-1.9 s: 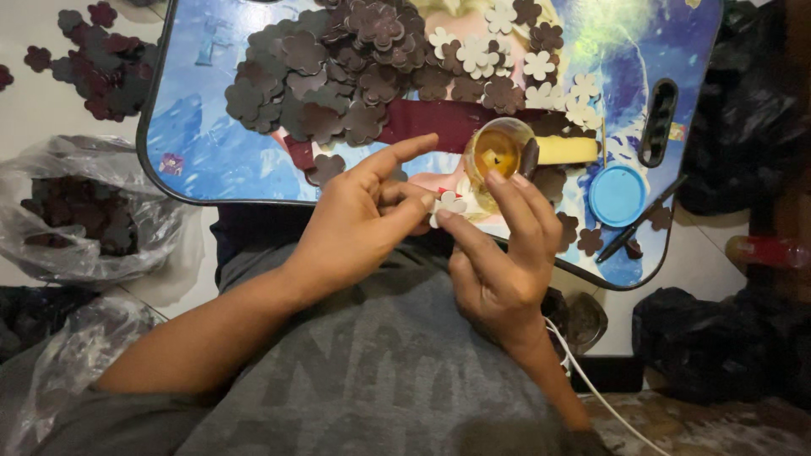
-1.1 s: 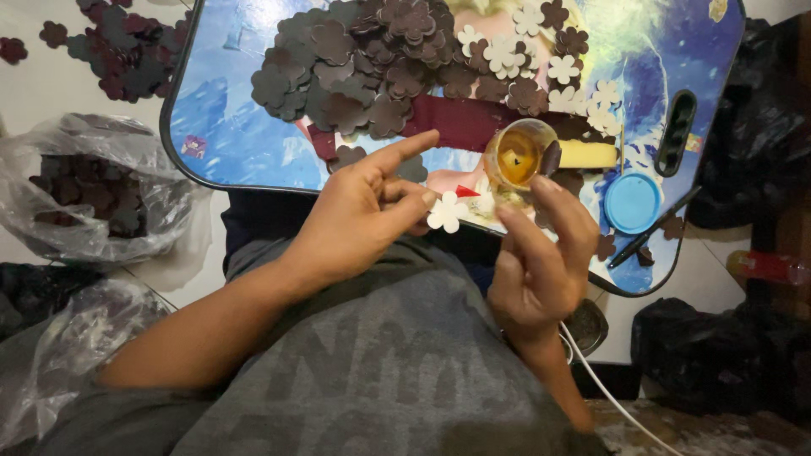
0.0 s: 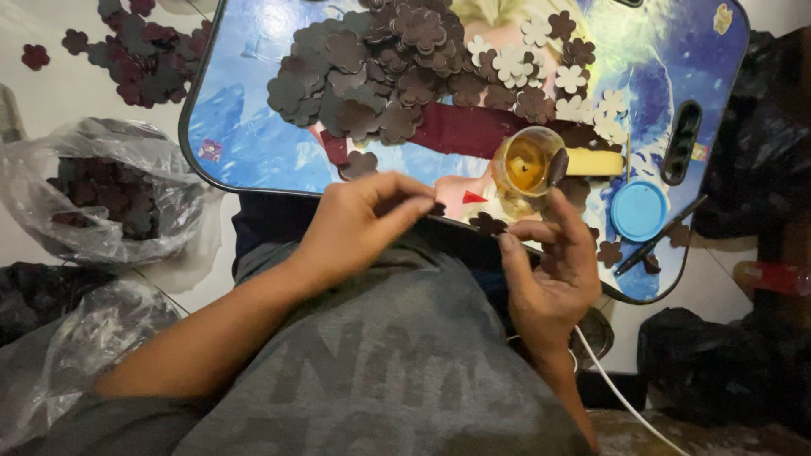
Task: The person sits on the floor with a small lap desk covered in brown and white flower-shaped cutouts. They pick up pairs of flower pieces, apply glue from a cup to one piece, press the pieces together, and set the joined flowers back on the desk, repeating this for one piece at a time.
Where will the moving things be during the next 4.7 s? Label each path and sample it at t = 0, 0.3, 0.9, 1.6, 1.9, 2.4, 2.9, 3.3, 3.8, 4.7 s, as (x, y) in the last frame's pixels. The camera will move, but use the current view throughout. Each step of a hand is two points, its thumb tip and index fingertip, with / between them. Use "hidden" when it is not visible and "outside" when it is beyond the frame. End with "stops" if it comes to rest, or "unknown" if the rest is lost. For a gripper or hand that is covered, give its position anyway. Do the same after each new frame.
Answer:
small flower cutout, white on one side and brown on the other: (488, 224) (490, 230) (462, 239) (455, 241) (452, 244) (449, 238) (449, 241) (453, 240) (461, 246) (463, 246)
dark brown flower cutout: (435, 208) (453, 227) (456, 241) (451, 242) (448, 245) (445, 238) (445, 242) (449, 242) (457, 245) (459, 245)
left hand: (421, 209)/(428, 194) (440, 211)/(464, 195) (433, 210)/(463, 196) (430, 208)/(451, 185) (429, 211)/(442, 182) (444, 240)/(434, 174) (441, 237)/(431, 179) (442, 240)/(423, 170) (452, 249)/(436, 167) (451, 249)/(436, 166)
right hand: (507, 239)/(559, 195) (513, 239)/(549, 186) (486, 244)/(516, 185) (476, 243)/(507, 185) (472, 242)/(503, 185) (477, 239)/(510, 184) (463, 248)/(494, 190) (477, 244)/(500, 190) (478, 258)/(513, 190) (496, 242)/(524, 188)

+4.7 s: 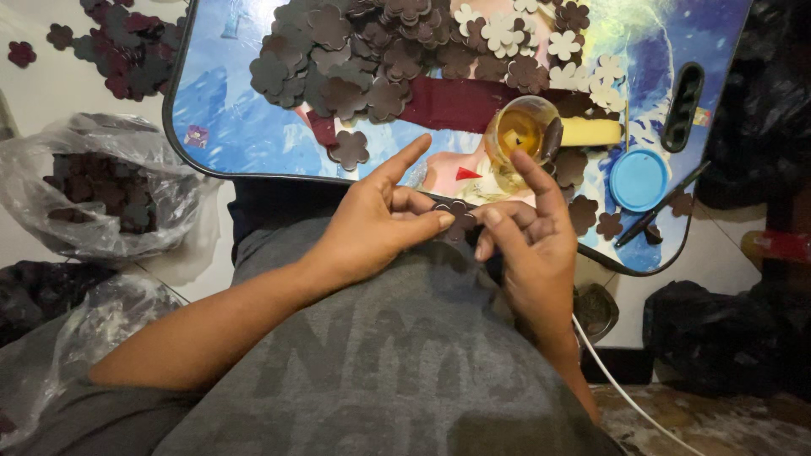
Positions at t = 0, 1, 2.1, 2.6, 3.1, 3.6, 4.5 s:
small stack of white flower cutouts: hidden hidden hidden hidden (468, 76) (455, 119) (455, 119)
left hand: (444, 222)/(427, 139) (442, 91)/(429, 7) (490, 49)/(495, 34) (513, 29)/(519, 7) (475, 88)/(476, 52) (428, 121)/(438, 86) (464, 123)/(457, 108)
right hand: (490, 212)/(517, 157) (509, 210)/(560, 150) (506, 166)/(543, 131) (531, 177)/(570, 144) (495, 164)/(535, 131) (485, 154)/(518, 133) (492, 207)/(524, 196)

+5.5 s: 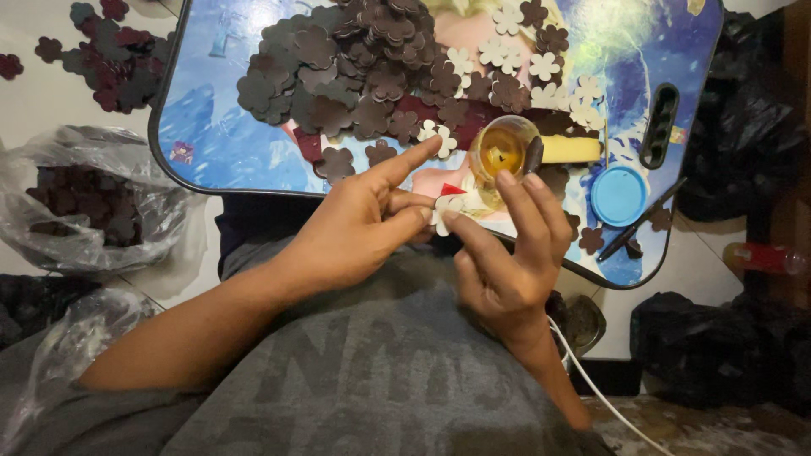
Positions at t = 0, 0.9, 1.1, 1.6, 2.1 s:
small white flower cutout: (447, 214) (442, 232) (430, 244) (426, 241) (431, 227)
left hand: (425, 212)/(438, 138) (424, 228)/(430, 157) (412, 238)/(425, 173) (368, 226)/(367, 212) (271, 57)/(267, 45)
right hand: (467, 244)/(452, 213) (469, 232)/(488, 203) (453, 245)/(472, 203) (447, 244)/(473, 195) (453, 234)/(477, 186)

